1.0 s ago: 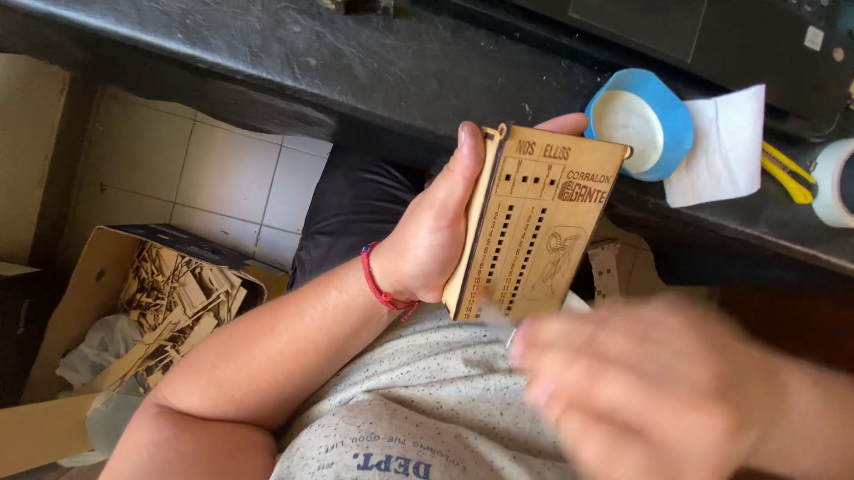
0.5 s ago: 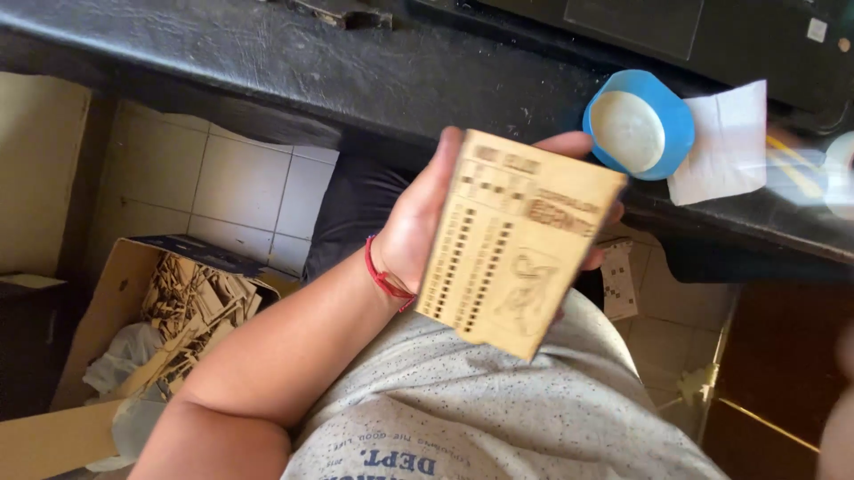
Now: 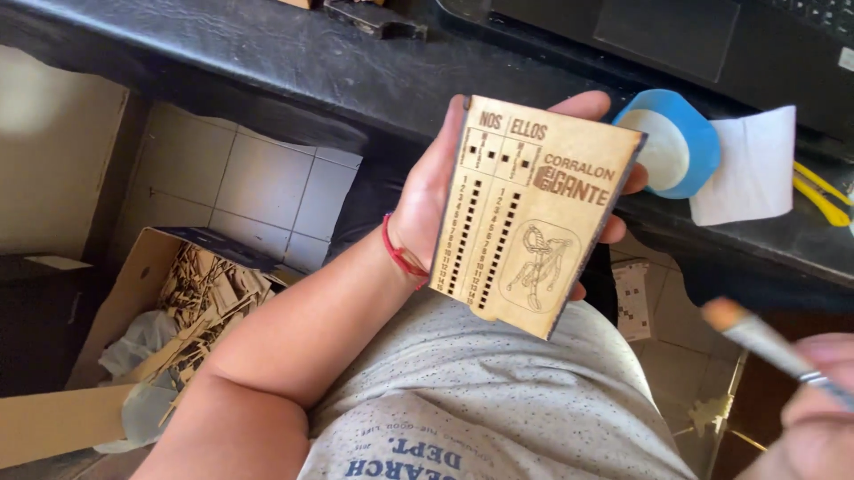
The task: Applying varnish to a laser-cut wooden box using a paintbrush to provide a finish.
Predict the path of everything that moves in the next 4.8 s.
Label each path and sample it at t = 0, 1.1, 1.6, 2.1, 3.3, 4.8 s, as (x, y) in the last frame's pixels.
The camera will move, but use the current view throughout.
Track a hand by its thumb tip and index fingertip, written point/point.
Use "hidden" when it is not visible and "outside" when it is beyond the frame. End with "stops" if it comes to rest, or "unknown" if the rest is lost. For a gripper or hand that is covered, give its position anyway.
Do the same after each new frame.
laser-cut wooden box: (528, 213) (561, 246) (563, 257) (574, 251) (573, 244) (525, 229)
paintbrush with dark handle: (834, 389) (757, 416) (804, 323) (791, 365) (761, 343) outside
left hand: (458, 100)/(606, 99) (498, 146)/(624, 145) (500, 165)/(623, 151) (490, 209)/(595, 141) (487, 219)/(583, 137) (440, 215)/(521, 125)
right hand: (836, 362)/(795, 371) (665, 407)/(691, 359) (752, 300)/(767, 293) (748, 292)/(775, 341) (720, 274)/(773, 273) outside/(806, 204)

